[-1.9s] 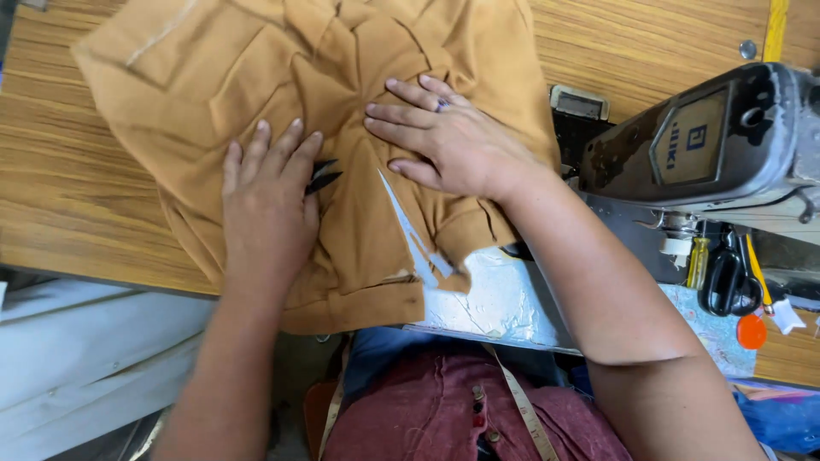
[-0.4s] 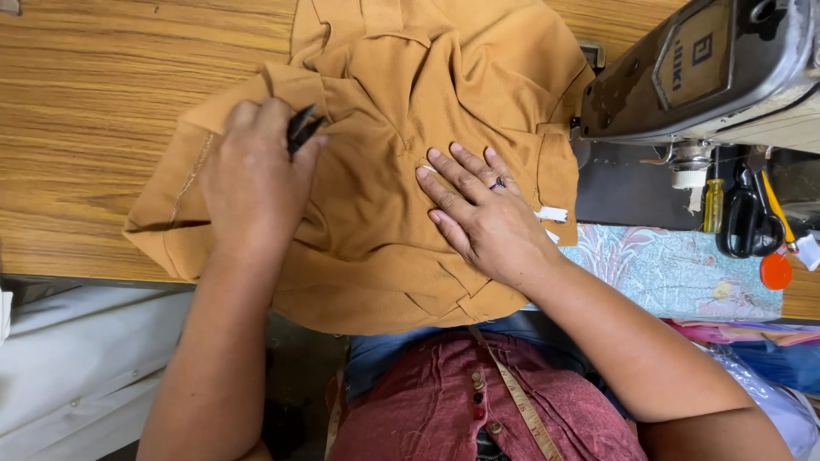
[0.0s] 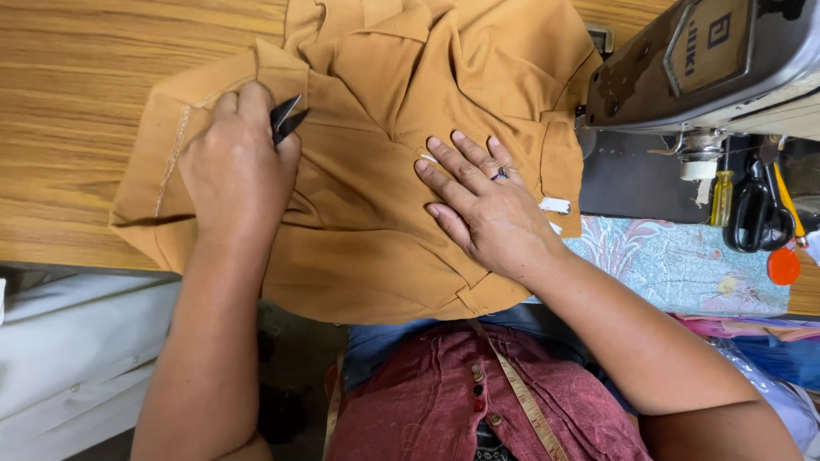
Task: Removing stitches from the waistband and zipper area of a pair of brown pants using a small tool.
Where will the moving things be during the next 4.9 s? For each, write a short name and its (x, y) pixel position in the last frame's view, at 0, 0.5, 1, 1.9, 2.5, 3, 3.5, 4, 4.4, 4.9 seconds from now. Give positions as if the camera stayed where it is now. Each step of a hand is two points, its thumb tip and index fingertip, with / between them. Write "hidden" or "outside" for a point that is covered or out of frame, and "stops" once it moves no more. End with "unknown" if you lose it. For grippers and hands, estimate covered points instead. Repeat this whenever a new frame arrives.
small black thread snips: (283, 122) (404, 148) (395, 135) (407, 144) (353, 109) (332, 136) (351, 162) (346, 170) (397, 127) (210, 66)
left hand: (278, 139)/(260, 123) (420, 150)/(408, 159) (400, 147)/(399, 135) (413, 158)/(405, 146) (369, 121)/(362, 119) (351, 148)/(318, 136) (381, 168)/(347, 135) (367, 177)/(342, 154) (399, 129)/(400, 128) (224, 27)/(247, 83)
right hand: (431, 209)/(420, 165) (433, 210)/(420, 165) (433, 210)/(422, 169) (430, 208)/(418, 169) (443, 210)/(438, 196) (446, 183)/(456, 174) (402, 123)/(428, 105) (433, 105)/(447, 108) stops

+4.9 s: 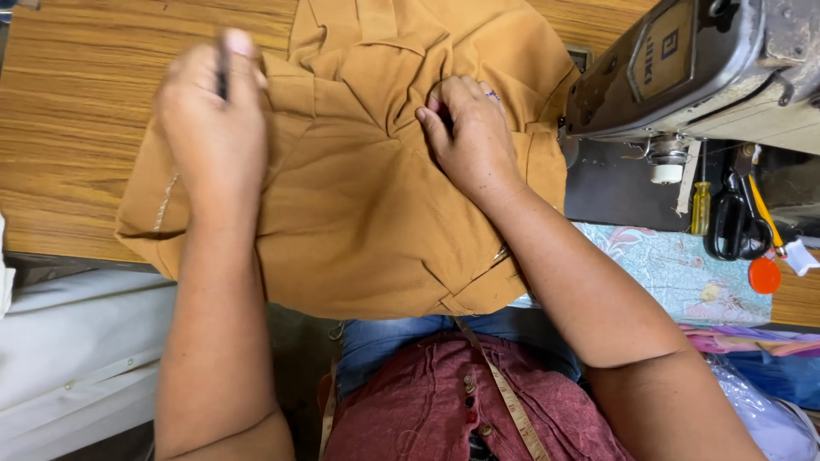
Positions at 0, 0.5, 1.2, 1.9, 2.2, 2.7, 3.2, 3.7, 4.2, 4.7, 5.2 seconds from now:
small black thread snips: (222, 70) (352, 195) (354, 135) (386, 175) (394, 200) (396, 196) (394, 193) (387, 191) (404, 209) stops
left hand: (236, 36)/(255, 87) (321, 187)/(327, 195) (374, 142)/(391, 113) (370, 166)/(385, 153) (382, 185)/(402, 174) (382, 187)/(408, 170) (374, 189)/(407, 165) (368, 186)/(394, 165) (387, 213)/(422, 170) (383, 205)/(425, 169) (387, 195)/(426, 169)
right hand: (422, 112)/(439, 116) (420, 140)/(390, 121) (424, 144)/(403, 115) (432, 143)/(411, 112) (443, 159)/(430, 146) (446, 196)/(464, 197) (454, 189)/(473, 195) (454, 194)/(428, 165) (539, 204)/(525, 195) (488, 245)/(509, 223) (516, 220)/(523, 228)

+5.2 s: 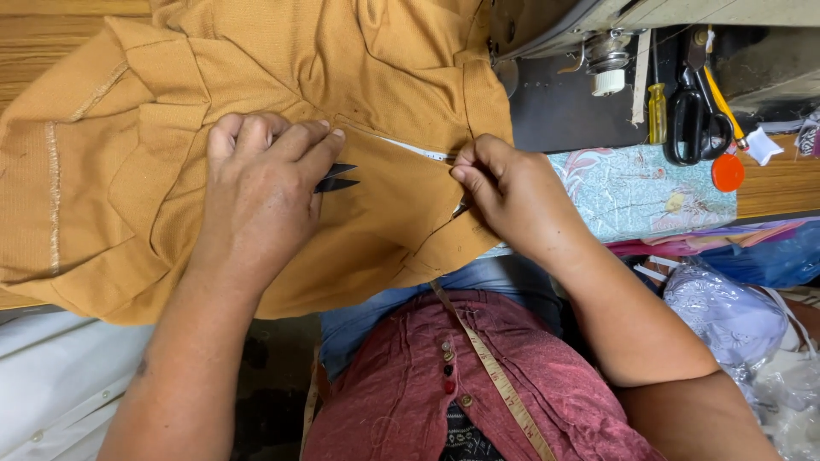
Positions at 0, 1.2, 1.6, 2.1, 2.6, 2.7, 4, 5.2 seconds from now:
brown pants: (275, 128) (278, 131) (278, 133) (284, 126) (308, 124) (309, 123) (311, 132) (291, 126)
small black thread snips: (331, 179) (314, 172) (316, 156) (436, 202) (446, 197) (449, 194) (452, 156) (267, 106)
left hand: (305, 171)/(340, 132) (298, 181)/(328, 121) (298, 170)/(317, 112) (421, 209)/(450, 169) (431, 194)/(452, 162) (434, 179)/(442, 171) (459, 168)/(448, 153) (306, 103)/(264, 102)
right hand: (458, 169)/(467, 176) (459, 170)/(474, 172) (458, 171)/(471, 171) (458, 171)/(474, 177) (516, 205)/(504, 194) (501, 230)/(490, 208) (494, 239)/(487, 220) (461, 176)/(472, 162)

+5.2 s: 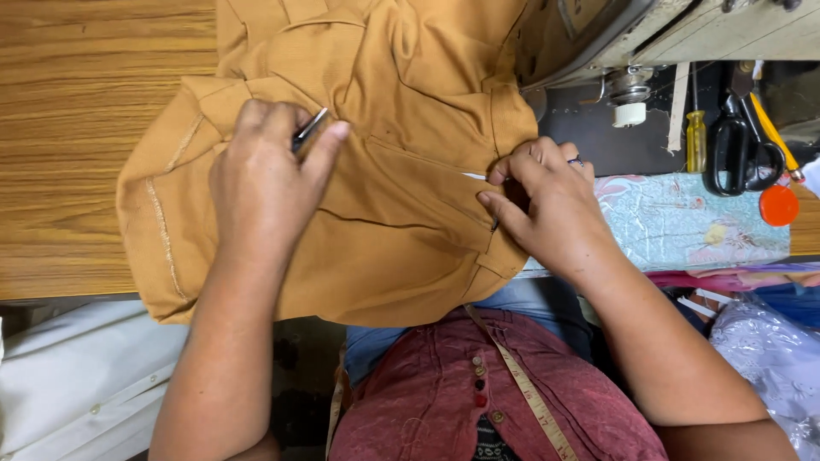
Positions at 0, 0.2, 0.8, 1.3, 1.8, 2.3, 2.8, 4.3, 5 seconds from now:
small black thread snips: (306, 129) (329, 129) (331, 142) (332, 141) (332, 141) (333, 139) (375, 190) (312, 134) (376, 210)
left hand: (341, 127)/(304, 126) (367, 136)/(318, 128) (347, 146)/(322, 148) (347, 143)/(326, 149) (344, 140)/(327, 148) (349, 146)/(324, 146) (369, 188)/(383, 174) (311, 144)/(306, 134) (383, 210)/(388, 197)
right hand: (484, 198)/(495, 184) (483, 196)/(495, 187) (489, 193)/(505, 189) (472, 188)/(473, 182) (477, 173)/(493, 180) (473, 180)/(489, 191) (469, 185)/(489, 192) stops

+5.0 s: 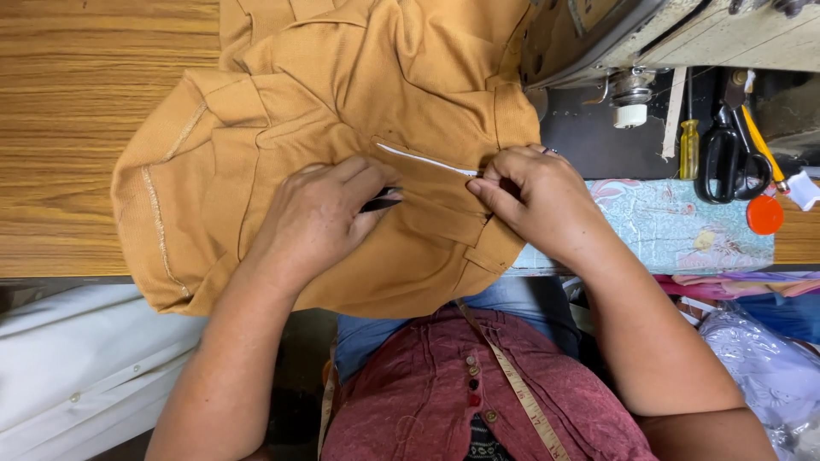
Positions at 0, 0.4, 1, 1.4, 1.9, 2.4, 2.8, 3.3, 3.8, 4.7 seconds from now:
brown pants: (329, 147) (333, 150) (358, 144) (357, 145) (366, 141) (357, 157) (327, 161) (325, 153) (332, 147) (322, 145)
small black thread snips: (378, 201) (447, 186) (484, 170) (484, 155) (471, 184) (477, 225) (435, 224) (452, 224) stops
left hand: (385, 201)/(391, 189) (445, 187)/(447, 184) (479, 179)/(472, 181) (474, 173)/(477, 170) (451, 182)/(481, 163) (461, 223)/(495, 189) (423, 229)/(461, 187) (436, 217)/(470, 180) (436, 207)/(472, 174) (436, 213)/(467, 171)
right hand: (473, 185)/(488, 193) (487, 221)/(493, 194) (487, 257)/(494, 233) (493, 238)/(498, 200) (488, 235)/(498, 192) (529, 199)/(525, 168) (504, 203)/(504, 174) (506, 184)/(487, 172) (507, 179)/(488, 173) (506, 198)/(482, 174)

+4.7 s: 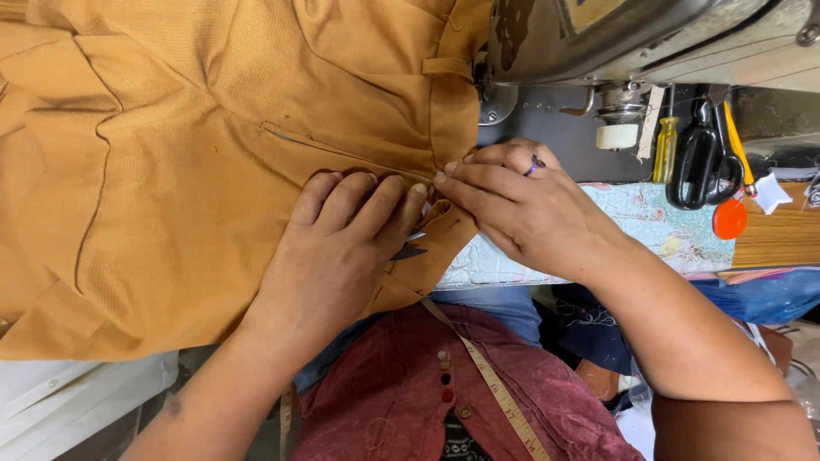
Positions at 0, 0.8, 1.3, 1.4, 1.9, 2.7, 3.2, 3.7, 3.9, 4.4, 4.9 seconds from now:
brown pants: (233, 151) (221, 156) (209, 148) (203, 139) (188, 162) (186, 164) (219, 157) stops
small black thread snips: (405, 248) (402, 245) (389, 275) (359, 276) (303, 239) (231, 195) (220, 107) (210, 107) stops
left hand: (384, 233)/(420, 186) (388, 226)/(416, 192) (388, 257)/(399, 211) (350, 275)/(366, 216) (290, 240)/(292, 187) (240, 204)/(237, 167) (245, 131)/(217, 118) (232, 132)/(206, 123) (230, 127)/(208, 120) (228, 135)/(202, 126) (232, 134)/(205, 124)
right hand: (467, 210)/(439, 183) (460, 212)/(430, 194) (456, 215)/(422, 183) (454, 216)/(419, 181) (360, 191)/(336, 166) (288, 144)/(295, 142) (291, 145)/(290, 127) (289, 148)/(279, 130) (287, 151)/(268, 144) (291, 147)/(282, 135) (297, 149)/(283, 135)

